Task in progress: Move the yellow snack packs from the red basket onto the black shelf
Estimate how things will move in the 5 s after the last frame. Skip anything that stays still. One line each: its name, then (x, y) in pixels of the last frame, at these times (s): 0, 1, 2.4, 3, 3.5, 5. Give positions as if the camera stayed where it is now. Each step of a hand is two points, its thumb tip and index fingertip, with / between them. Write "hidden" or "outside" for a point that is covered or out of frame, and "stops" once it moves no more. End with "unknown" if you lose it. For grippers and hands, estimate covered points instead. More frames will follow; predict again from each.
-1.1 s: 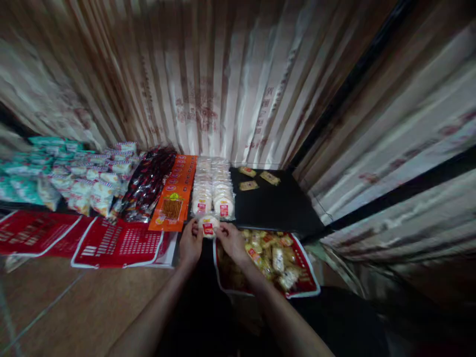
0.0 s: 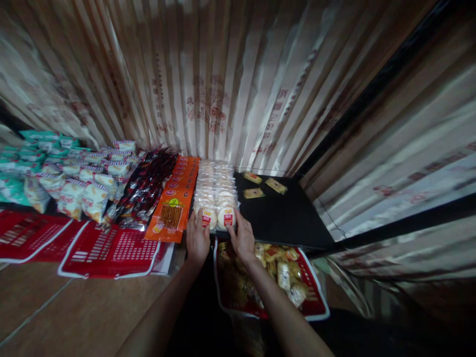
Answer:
left hand: (206, 225)/(200, 210) (223, 223)/(208, 207) (223, 222)/(211, 206) (220, 222)/(212, 206) (214, 224)/(206, 207) (199, 197)/(194, 191)
right hand: (230, 224)/(235, 210) (229, 223)/(235, 209) (239, 177)/(225, 178) (245, 168)/(233, 170) (223, 220)/(236, 205) (207, 222)/(221, 204)

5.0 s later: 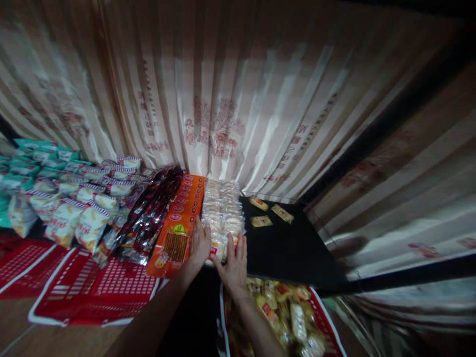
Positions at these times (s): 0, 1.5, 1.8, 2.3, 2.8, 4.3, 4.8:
left hand: (206, 225)/(201, 216) (217, 251)/(212, 233) (218, 247)/(216, 231) (214, 247)/(212, 231) (220, 255)/(222, 240) (237, 265)/(246, 252) (237, 265)/(245, 251)
right hand: (215, 254)/(231, 234) (233, 241)/(246, 227) (231, 240)/(241, 226) (222, 251)/(224, 234) (224, 248)/(234, 230) (250, 191)/(236, 190) (246, 188)/(233, 190)

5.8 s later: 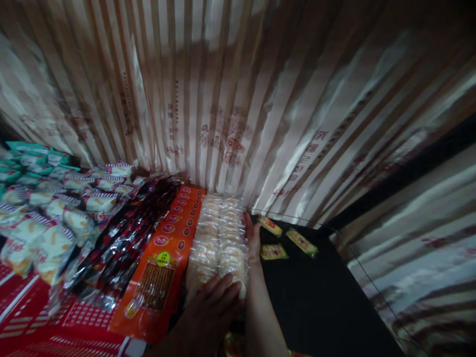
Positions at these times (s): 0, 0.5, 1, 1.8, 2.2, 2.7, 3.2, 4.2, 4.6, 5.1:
left hand: (230, 322)/(244, 302) (228, 320)/(242, 300) (224, 318)/(239, 297) (220, 316)/(230, 287) (219, 327)/(233, 295) (194, 253)/(195, 236) (195, 242)/(194, 226) (199, 203)/(205, 204) (202, 198)/(207, 200) (193, 208)/(198, 204)
right hand: (261, 223)/(246, 211) (260, 221)/(247, 213) (259, 276)/(262, 260) (228, 311)/(236, 285) (211, 304)/(224, 284) (203, 301)/(221, 280) stops

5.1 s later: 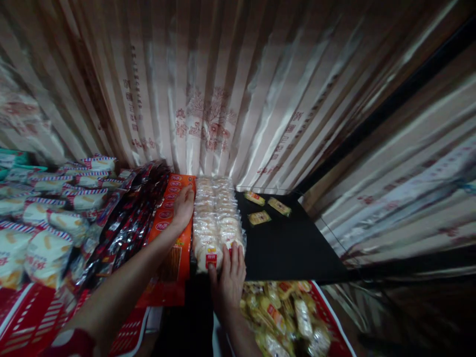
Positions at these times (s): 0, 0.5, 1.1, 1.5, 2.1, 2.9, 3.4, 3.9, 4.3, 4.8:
left hand: (190, 192)/(193, 188) (211, 269)/(220, 263) (210, 289)/(216, 268) (215, 288)/(222, 268) (226, 271)/(222, 249) (226, 258)/(222, 239) (226, 259)/(222, 240) (224, 260)/(225, 243) (227, 260)/(223, 242) (233, 280)/(229, 259)
right hand: (212, 263)/(225, 246) (225, 268)/(228, 249) (238, 265)/(239, 248) (243, 254)/(245, 239) (249, 230)/(243, 222) (247, 219)/(239, 211) (245, 206)/(229, 201) (240, 188)/(224, 191) (252, 194)/(240, 192) (301, 318)/(289, 308)

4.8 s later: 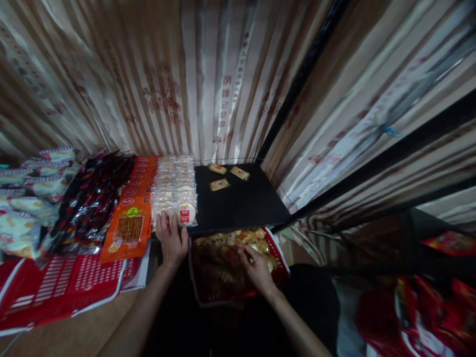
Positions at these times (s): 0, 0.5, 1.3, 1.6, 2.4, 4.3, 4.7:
yellow snack pack: hidden (229, 256) (232, 264) (235, 264) (230, 214) (200, 152) (199, 150)
left hand: (185, 231)/(180, 215) (226, 297)/(229, 275) (223, 272)/(221, 254) (226, 260)/(222, 247) (226, 220)/(221, 221) unknown
right hand: (240, 250)/(236, 246) (239, 269)/(238, 255) (242, 275)/(238, 257) (248, 272)/(239, 258) (230, 222)/(228, 217) (207, 162)/(206, 161) (217, 165)/(219, 164)

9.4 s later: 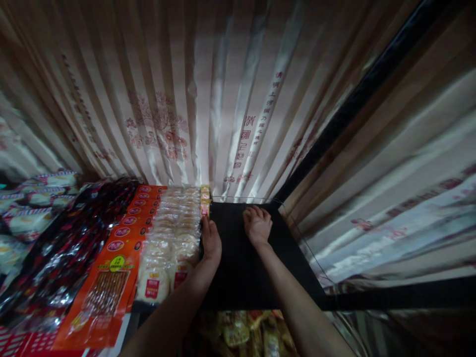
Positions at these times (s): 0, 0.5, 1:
yellow snack pack: (251, 212) (236, 224) (223, 227)
right hand: (246, 217)/(247, 210) (240, 227)/(238, 223) (225, 234)/(225, 229)

